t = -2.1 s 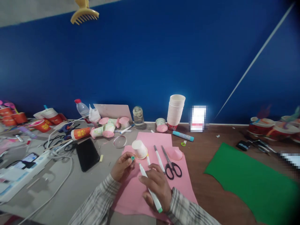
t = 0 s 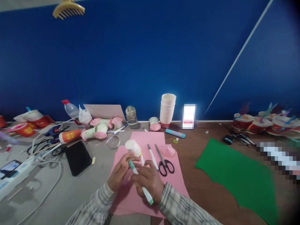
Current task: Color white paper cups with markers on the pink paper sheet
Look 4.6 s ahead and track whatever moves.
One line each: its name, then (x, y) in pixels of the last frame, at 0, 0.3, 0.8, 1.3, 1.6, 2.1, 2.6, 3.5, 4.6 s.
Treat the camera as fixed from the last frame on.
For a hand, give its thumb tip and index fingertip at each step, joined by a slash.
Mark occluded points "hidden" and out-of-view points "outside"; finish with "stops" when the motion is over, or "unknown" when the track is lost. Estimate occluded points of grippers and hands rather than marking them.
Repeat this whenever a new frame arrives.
white marker with green end: (142, 184) (151, 159) (147, 153) stops
green marker cap: (131, 164) (151, 148) (146, 148) stops
white marker with yellow end: (142, 160) (142, 160) (142, 160) (136, 163) (138, 152) (141, 150) (137, 149) (161, 142) (151, 158)
yellow marker cap: (142, 155) (142, 155) (142, 155) (142, 153) (148, 163) (140, 164) hidden hidden hidden
left hand: (125, 162)/(131, 154) (125, 155)/(121, 146) (135, 152)/(133, 143) (128, 148)/(127, 148) (134, 155)/(132, 145) (140, 169)/(138, 158) (143, 171)/(146, 165) (147, 186)/(147, 198) (134, 159)/(135, 149)
right hand: (138, 179)/(133, 180) (146, 163)/(146, 153) (143, 170)/(140, 163) (141, 167)/(139, 169) (147, 161)/(146, 160) (151, 156)/(152, 156) (148, 162)/(147, 163) (172, 143)/(167, 154) (150, 155)/(149, 147)

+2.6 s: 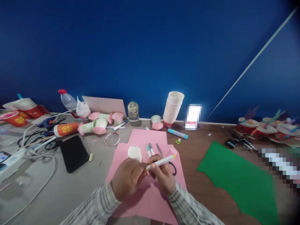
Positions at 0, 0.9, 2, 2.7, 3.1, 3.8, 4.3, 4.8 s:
white marker with yellow end: (160, 162) (181, 149) (175, 172) (151, 171) (152, 172) stops
left hand: (145, 173)/(149, 167) (149, 190)/(149, 202) (134, 158)/(135, 148) (132, 158)/(134, 150) unknown
right hand: (151, 163)/(149, 165) (179, 145)/(173, 157) (154, 156)/(152, 147) (145, 169)/(142, 165) stops

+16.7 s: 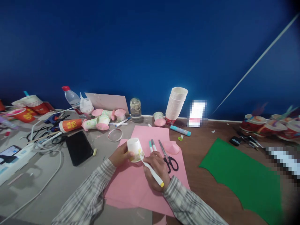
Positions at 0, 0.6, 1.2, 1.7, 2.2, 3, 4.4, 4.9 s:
small white paper cup: (135, 149) (134, 148) (134, 146) (136, 151) (136, 150) (132, 143) (142, 151) (143, 151)
white marker with yellow end: (152, 172) (155, 170) (158, 159) (154, 160) (155, 158) (154, 156) (154, 156) (157, 155)
left hand: (134, 153)/(137, 144) (131, 152)/(136, 144) (129, 148)/(132, 141) (130, 151)/(135, 142) (130, 151)/(135, 143) (131, 148)/(127, 135) (142, 164)/(141, 148) (141, 160)/(142, 142)
right hand: (146, 166)/(143, 163) (147, 164)/(145, 159) (152, 155)/(152, 146) (147, 159)/(146, 148) (148, 158)/(149, 147) (149, 157)/(149, 145) (149, 156)/(148, 147) (150, 154)/(150, 145)

